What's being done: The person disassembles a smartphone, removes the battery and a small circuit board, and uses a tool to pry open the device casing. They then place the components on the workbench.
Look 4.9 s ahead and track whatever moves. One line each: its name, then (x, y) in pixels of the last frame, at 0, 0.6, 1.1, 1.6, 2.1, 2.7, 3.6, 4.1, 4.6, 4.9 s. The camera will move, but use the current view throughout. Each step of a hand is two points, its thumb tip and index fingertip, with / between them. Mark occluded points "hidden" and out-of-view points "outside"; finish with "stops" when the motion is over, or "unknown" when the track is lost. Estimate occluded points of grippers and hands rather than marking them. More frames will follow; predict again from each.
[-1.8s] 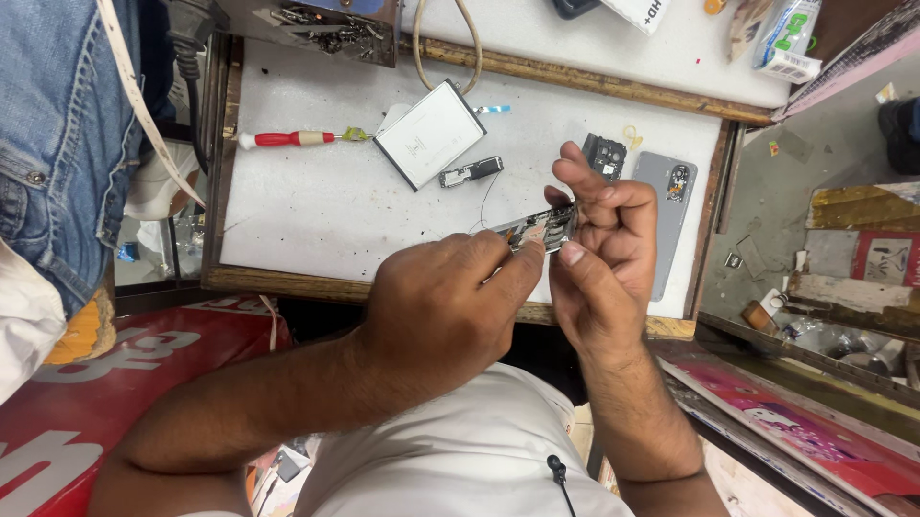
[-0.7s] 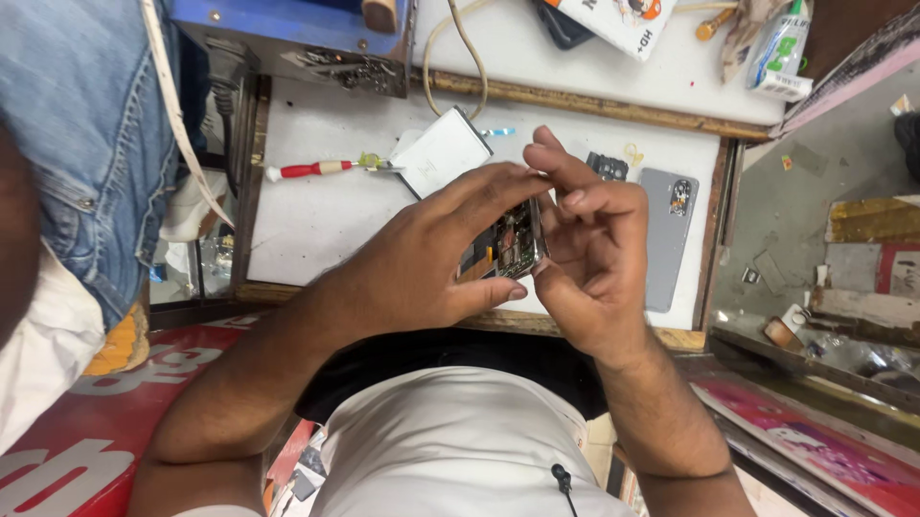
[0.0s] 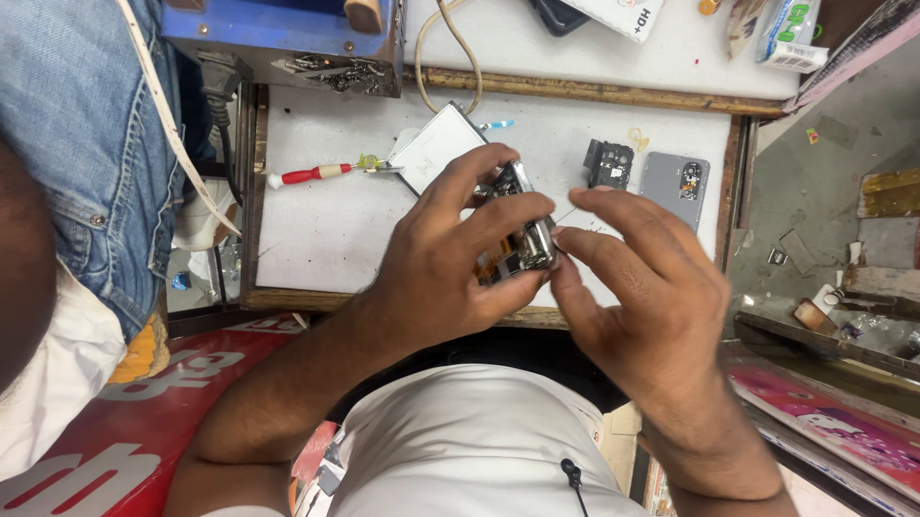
opened smartphone chassis: (513, 230) (534, 231) (519, 234) (520, 237) (518, 248) (512, 256) (515, 261) (565, 253) (587, 237) (607, 233)
left hand: (538, 272)/(541, 201) (556, 274)/(569, 211) (540, 288)/(549, 223) (529, 290)/(543, 229) (537, 311)/(543, 248) (525, 312)/(530, 261) (509, 309)/(527, 261) (565, 307)/(582, 225) (591, 279)/(625, 150) (597, 284)/(672, 155)
right hand: (561, 256)/(566, 232) (585, 261)/(584, 241) (563, 264)/(566, 249) (557, 278)/(564, 258) (544, 294)/(547, 279) (538, 297)/(532, 279) (530, 296)/(529, 285) (570, 303)/(598, 248) (620, 264)/(628, 177) (632, 272)/(630, 205)

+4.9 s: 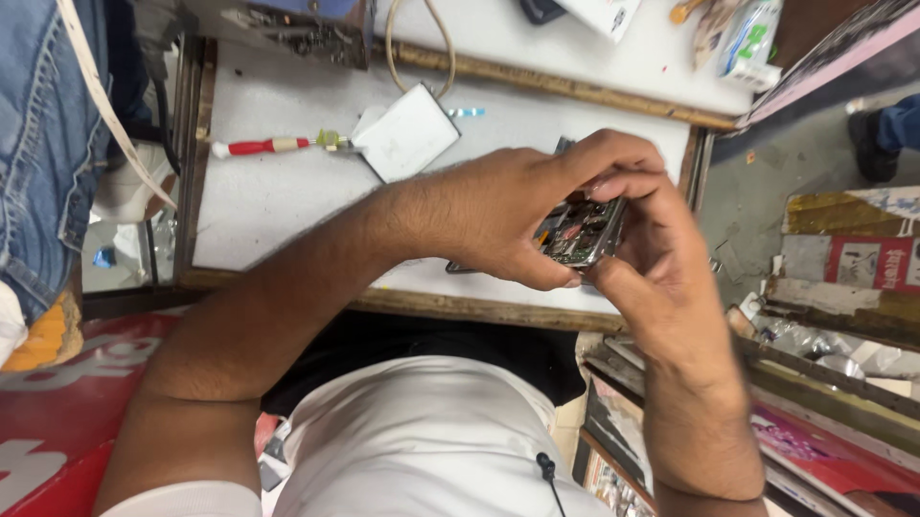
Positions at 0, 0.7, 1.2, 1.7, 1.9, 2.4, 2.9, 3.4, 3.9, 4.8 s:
opened smartphone chassis: (575, 230) (530, 239) (523, 241) (604, 219) (598, 197) (577, 171) (572, 172) (560, 179) (553, 182) (543, 220)
clear spray bottle: hidden hidden hidden outside (465, 199) (499, 254) (488, 253) (475, 239) (476, 257) (279, 141)
left hand: (562, 280)/(643, 155) (347, 102)/(317, 92) unknown
right hand: (596, 270)/(600, 203) (607, 246)/(606, 228) (594, 252)/(586, 229) (658, 227)/(663, 182) (629, 192)/(640, 140) (573, 191)/(583, 117) (564, 192)/(578, 120) (555, 194)/(570, 126) (548, 196)/(563, 128) (547, 232)/(555, 152)

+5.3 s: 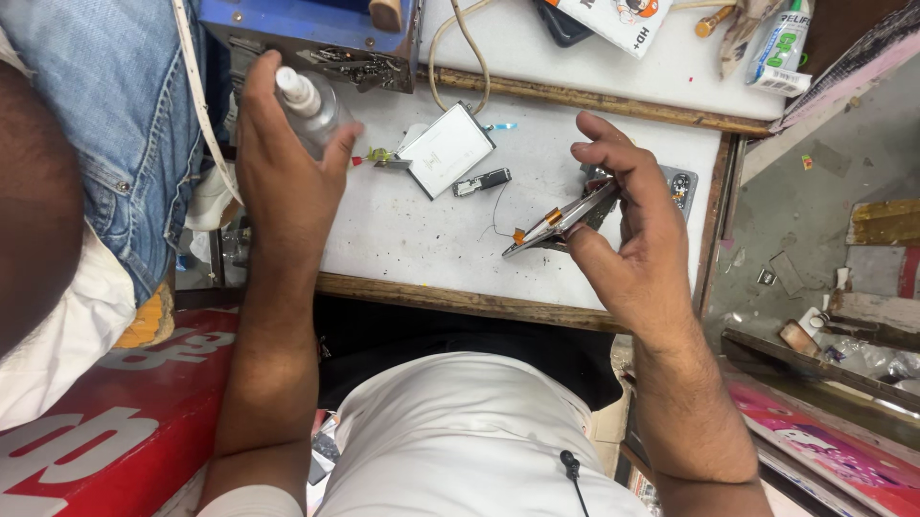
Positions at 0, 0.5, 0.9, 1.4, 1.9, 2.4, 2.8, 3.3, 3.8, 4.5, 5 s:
opened smartphone chassis: (563, 220) (567, 227) (577, 229) (594, 230) (606, 209) (609, 207) (609, 209) (610, 210) (603, 207) (594, 206) (607, 197)
small metal razor blade: (392, 164) (397, 163) (415, 163) (419, 175) (423, 187) (427, 198) stops
left hand: (367, 133)/(272, 63) (383, 178)/(379, 155) (423, 176)/(388, 160) unknown
right hand: (574, 232)/(579, 155) (590, 242)/(593, 165) (587, 251)/(596, 175) (596, 258)/(601, 188) (633, 211)/(646, 142) (642, 217)/(659, 154) (641, 221)/(654, 161) (631, 217)/(649, 162) (629, 214)/(638, 149) (615, 208)/(625, 161) (632, 204)/(641, 148)

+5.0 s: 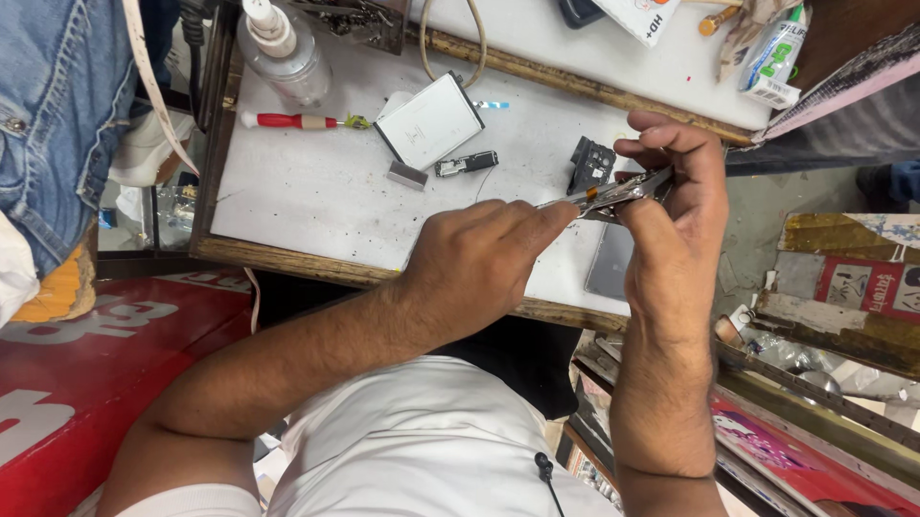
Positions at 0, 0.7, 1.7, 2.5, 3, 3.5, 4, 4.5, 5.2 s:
opened smartphone chassis: (607, 195) (608, 201) (599, 204) (590, 211) (573, 222) (582, 220) (584, 220) (582, 223) (610, 211)
left hand: (532, 237)/(568, 198) (553, 229)/(565, 216) (538, 237)/(551, 222) (541, 233)/(536, 242) (514, 132)/(503, 138) (552, 21)/(540, 18) (504, 148)/(484, 159) (501, 144)/(501, 133) (555, 246)/(556, 228)
right hand: (632, 205)/(650, 147) (626, 210)/(637, 158) (612, 216)/(621, 150) (594, 228)/(613, 175) (616, 221)/(632, 180) (618, 225)/(635, 181) (618, 226)/(630, 183) (620, 232)/(636, 191) (629, 220)/(643, 175)

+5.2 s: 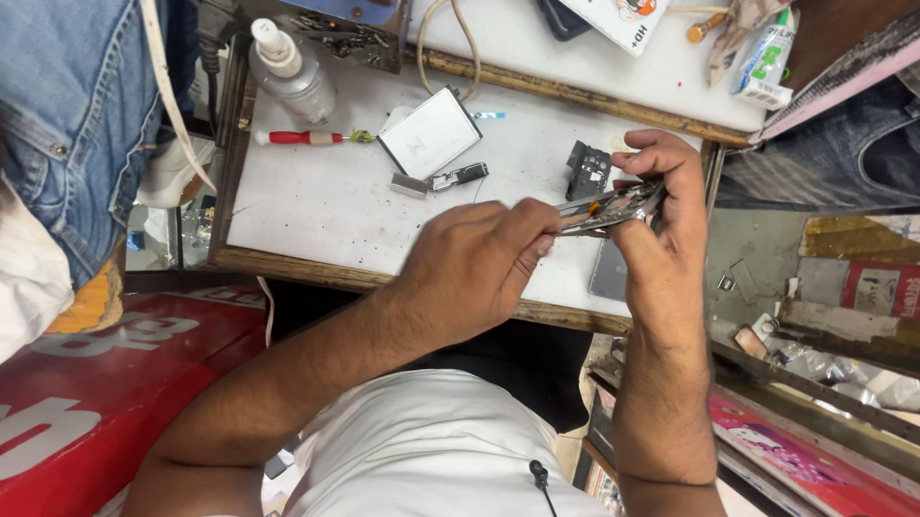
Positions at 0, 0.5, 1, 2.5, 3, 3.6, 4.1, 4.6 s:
opened smartphone chassis: (601, 211) (605, 211) (594, 215) (580, 215) (590, 223) (574, 225) (563, 228) (568, 215)
left hand: (546, 245)/(545, 227) (558, 241)/(537, 227) (543, 265)/(551, 243) (523, 272)/(524, 243) (547, 256)/(542, 264) (534, 260)/(531, 266) (515, 263)/(510, 267) (511, 277)/(506, 251)
right hand: (620, 220)/(630, 175) (620, 217)/(631, 176) (627, 226)/(629, 178) (607, 218)/(615, 181) (607, 233)/(609, 191) (604, 240)/(596, 186) (601, 243)/(594, 190) (581, 231)/(626, 179)

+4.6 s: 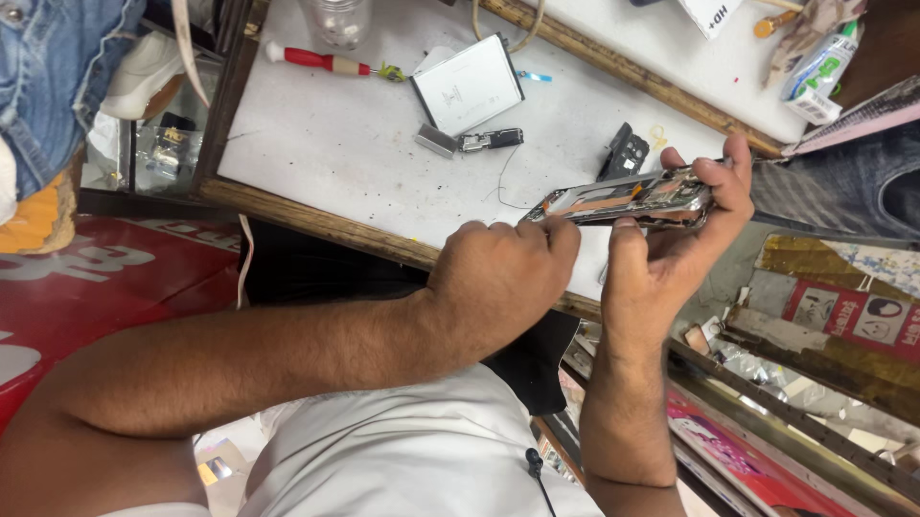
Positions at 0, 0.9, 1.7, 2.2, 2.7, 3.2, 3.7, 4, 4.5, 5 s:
opened smartphone chassis: (618, 201) (631, 188) (635, 184) (634, 185) (634, 180) (634, 185) (648, 186) (644, 185) (635, 188) (636, 190)
left hand: (542, 257)/(543, 230) (552, 241)/(544, 240) (561, 224)/(548, 241) (525, 250)/(526, 229) (520, 250)/(521, 233) (545, 233)/(532, 252) (519, 250)/(537, 221) (528, 240)/(535, 220) (519, 252)/(523, 233) (501, 255)/(505, 227)
right hand: (627, 220)/(695, 172) (651, 209)/(698, 152) (657, 203)/(702, 145) (665, 204)/(708, 143) (667, 199)/(710, 139) (665, 201)/(709, 139) (687, 181)/(735, 145) (681, 200)/(731, 145) (666, 208)/(708, 154) (675, 203)/(719, 157)

